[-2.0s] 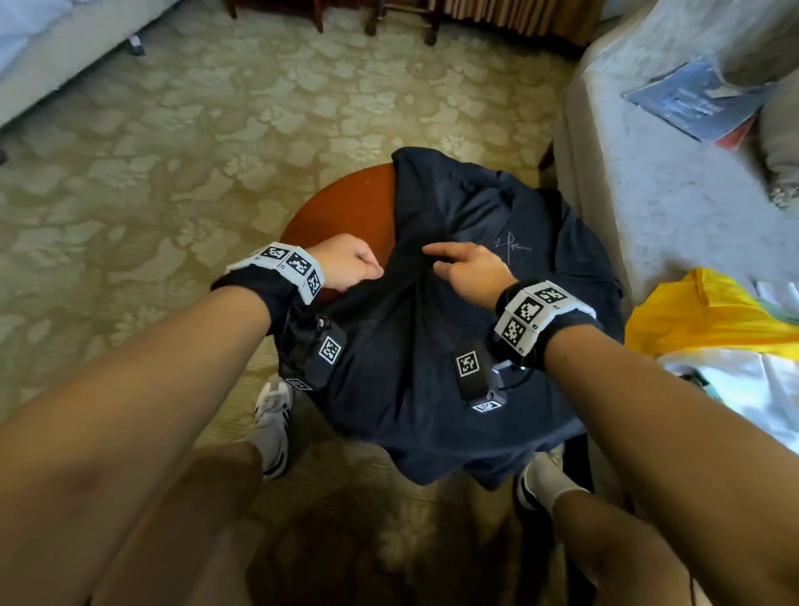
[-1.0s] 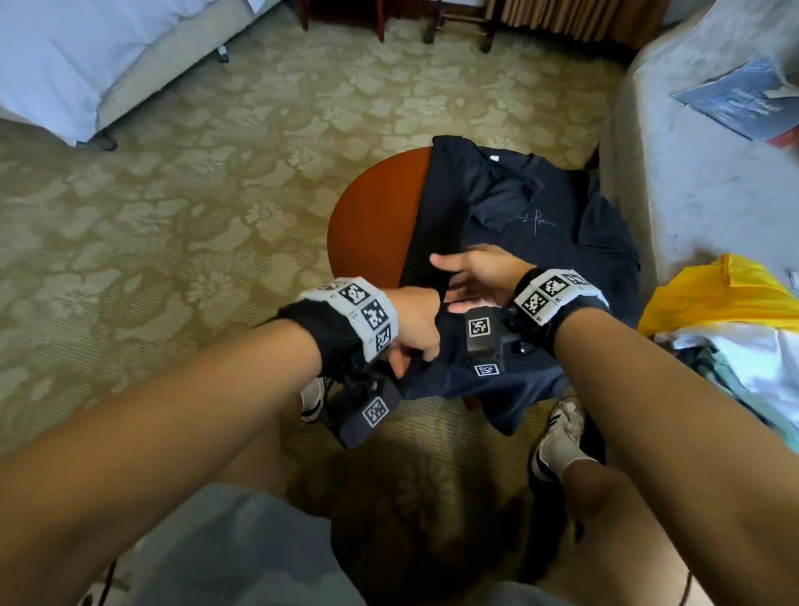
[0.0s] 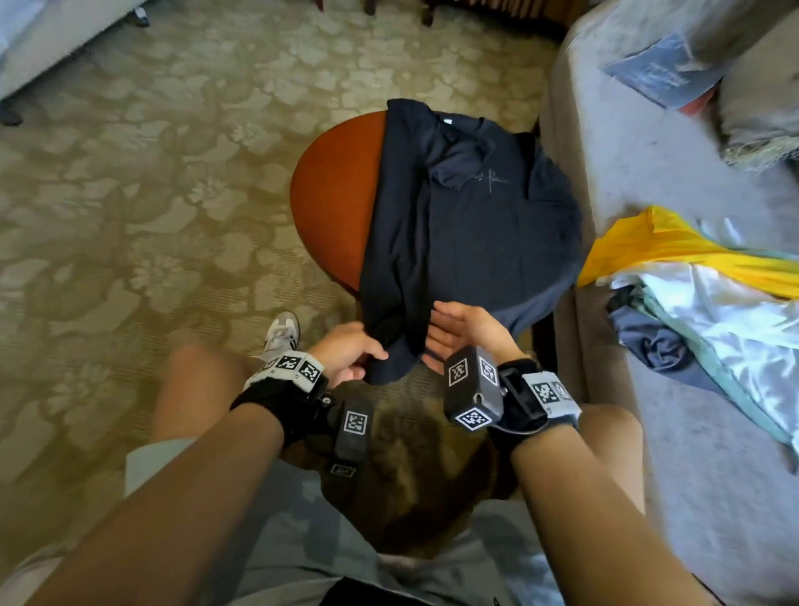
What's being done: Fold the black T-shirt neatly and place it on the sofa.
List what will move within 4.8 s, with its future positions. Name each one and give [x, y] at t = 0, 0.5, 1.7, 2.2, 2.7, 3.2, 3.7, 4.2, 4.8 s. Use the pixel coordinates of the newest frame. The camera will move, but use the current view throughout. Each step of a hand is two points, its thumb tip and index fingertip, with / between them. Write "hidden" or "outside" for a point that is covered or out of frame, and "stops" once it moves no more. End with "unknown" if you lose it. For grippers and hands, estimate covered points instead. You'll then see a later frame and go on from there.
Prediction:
left hand: [389, 360]/[384, 339] [383, 336]/[390, 342] [389, 396]/[390, 384] [349, 412]/[348, 409] [379, 328]/[364, 324] [361, 316]/[361, 314] [393, 240]/[371, 238] [397, 159]/[405, 158] [446, 189]/[431, 154]
right hand: [433, 307]/[419, 314] [404, 334]/[401, 344] [406, 348]/[394, 369] [417, 392]/[421, 390] [394, 343]/[413, 349] [429, 334]/[437, 334] [427, 239]/[444, 242] [466, 168]/[478, 185] [496, 133]/[504, 130]

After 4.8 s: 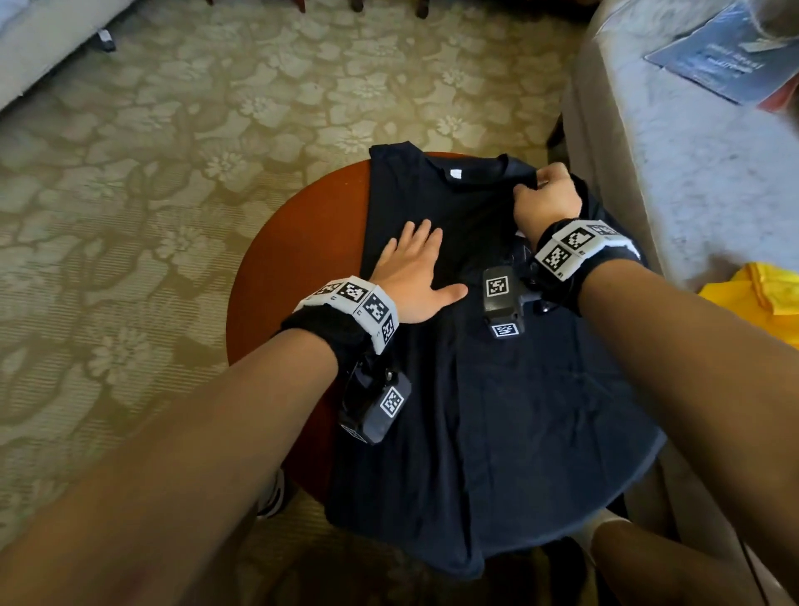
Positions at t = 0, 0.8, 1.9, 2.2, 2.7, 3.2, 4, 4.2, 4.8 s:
black T-shirt: [474, 350] [494, 348] [476, 350] [473, 344] [465, 346] [490, 363] [508, 401] [514, 429] [496, 432]
left hand: [462, 285]/[435, 226] [524, 249]/[515, 233] [455, 173]/[447, 178] [445, 193]/[435, 191] [440, 189]/[424, 197] [505, 356]/[506, 338] [565, 486]/[549, 416] [585, 452]/[551, 449] [595, 513]/[615, 551]
right hand: [529, 187]/[539, 178] [603, 264]/[609, 266] [564, 186]/[555, 173] [541, 224]/[541, 213] [542, 228]/[538, 205] [647, 395]/[634, 402] [652, 532]/[718, 562] [631, 585]/[657, 566] outside

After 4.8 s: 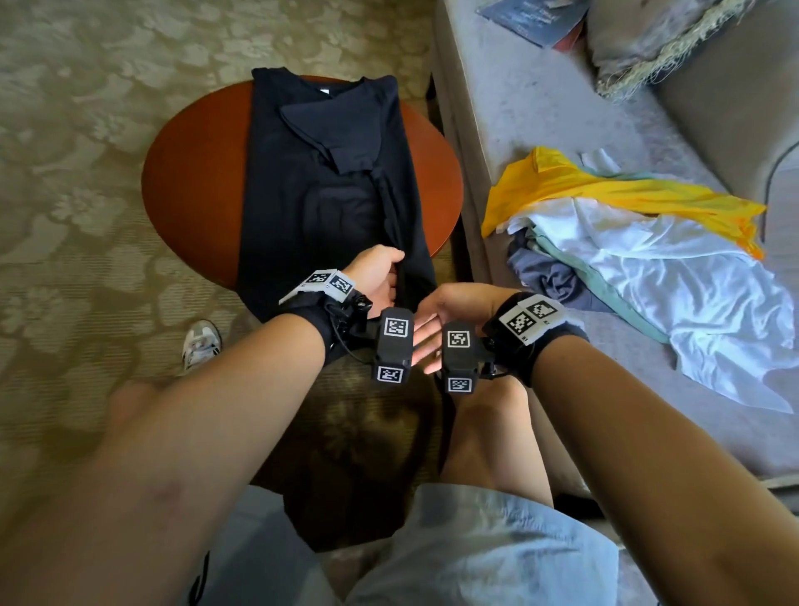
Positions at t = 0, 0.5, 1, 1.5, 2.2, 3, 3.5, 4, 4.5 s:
black T-shirt: [331, 206] [333, 204] [334, 206] [334, 210] [331, 200] [335, 184] [351, 201] [339, 212] [336, 209]
left hand: [404, 260]/[415, 276] [417, 275]/[413, 276] [405, 270]/[415, 277] [411, 316]/[417, 320] [384, 282]/[379, 308] [379, 203]/[375, 212] [338, 181]/[337, 185] [309, 177]/[305, 161] [272, 109]/[271, 99]
right hand: [418, 327]/[405, 346] [443, 291]/[425, 287] [418, 279]/[420, 282] [416, 351]/[411, 347] [431, 264]/[424, 259] [416, 201]/[425, 209] [408, 178]/[416, 175] [365, 178]/[363, 162] [383, 114]/[387, 108]

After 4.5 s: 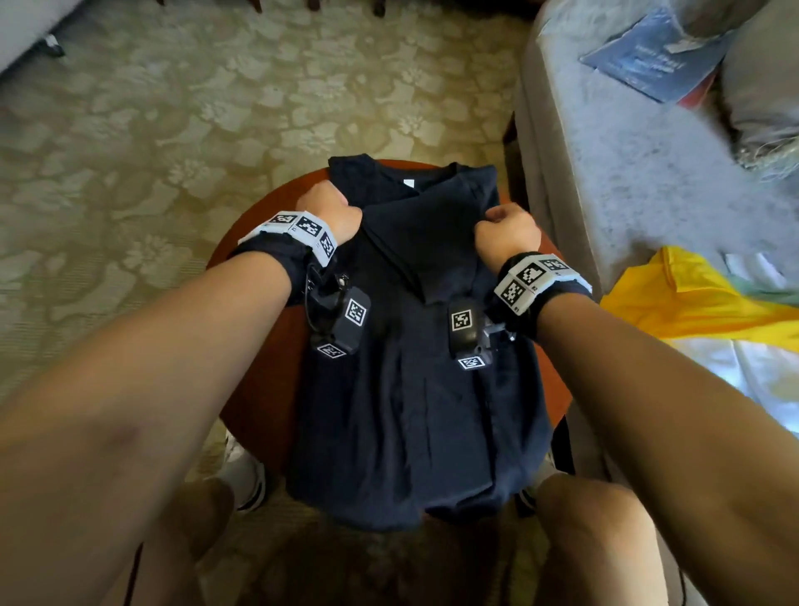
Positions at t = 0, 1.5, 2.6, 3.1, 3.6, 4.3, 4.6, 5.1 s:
black T-shirt: [412, 331] [416, 357] [417, 364] [416, 378] [419, 403] [425, 404] [427, 367] [427, 323]
left hand: [350, 218]/[351, 212] [331, 233]/[325, 214] [337, 294]/[327, 291] unknown
right hand: [483, 226]/[487, 212] [534, 243]/[526, 226] [524, 304]/[549, 309] [550, 424]/[544, 432] [539, 524]/[536, 535] [617, 508]/[603, 509] [591, 439]/[586, 402] [532, 272]/[553, 298]

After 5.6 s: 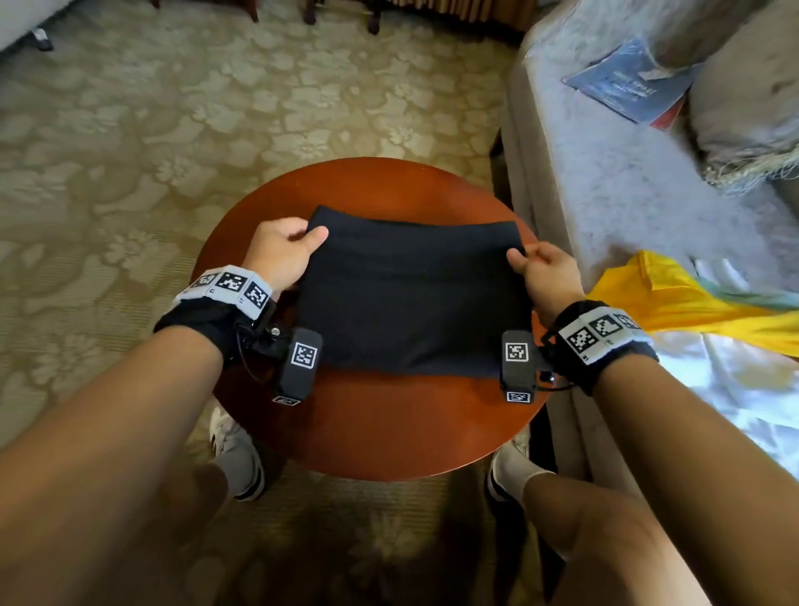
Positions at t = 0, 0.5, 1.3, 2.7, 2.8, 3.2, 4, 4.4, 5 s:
black T-shirt: [415, 297] [414, 291] [407, 292] [416, 301] [413, 300] [412, 306] [426, 286] [404, 317] [410, 344]
left hand: [325, 227]/[319, 237] [328, 230]/[322, 232] [322, 229]/[300, 220] [368, 289]/[345, 274] [363, 292]/[343, 243] [363, 309]/[378, 276] [346, 215]/[345, 218] [350, 270]/[332, 285] [369, 302]/[331, 312]
right hand: [506, 251]/[511, 258] [501, 253]/[511, 257] [486, 239]/[517, 210] [474, 291]/[497, 273] [470, 298]/[489, 250] [464, 328]/[461, 270] [499, 257]/[499, 244] [461, 275]/[479, 297] [447, 353]/[472, 346]

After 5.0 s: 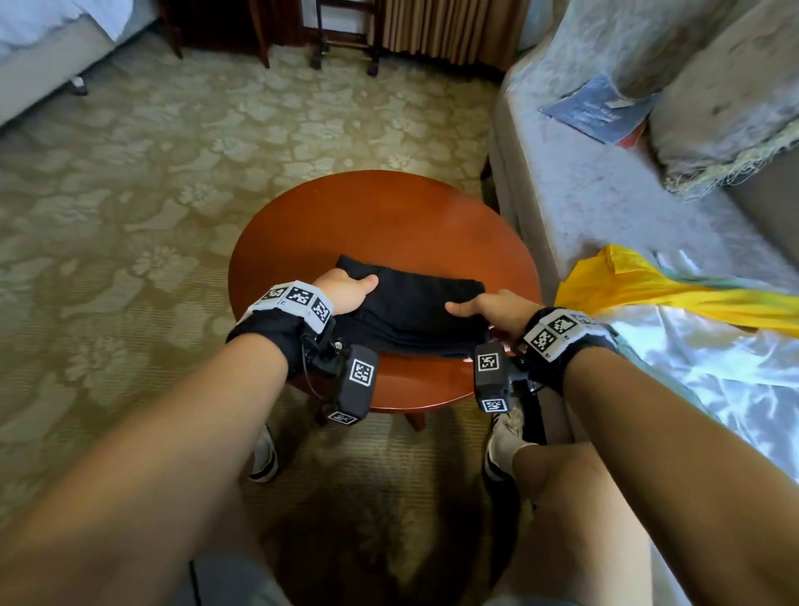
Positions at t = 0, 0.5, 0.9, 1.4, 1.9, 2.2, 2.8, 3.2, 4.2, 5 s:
black T-shirt: [409, 310] [585, 307] outside outside outside outside outside outside outside outside
left hand: [376, 271]/[344, 286] [556, 288]/[526, 261] outside outside outside outside outside outside outside outside
right hand: [438, 309]/[461, 314] [629, 341]/[631, 329] outside outside outside outside outside outside outside outside

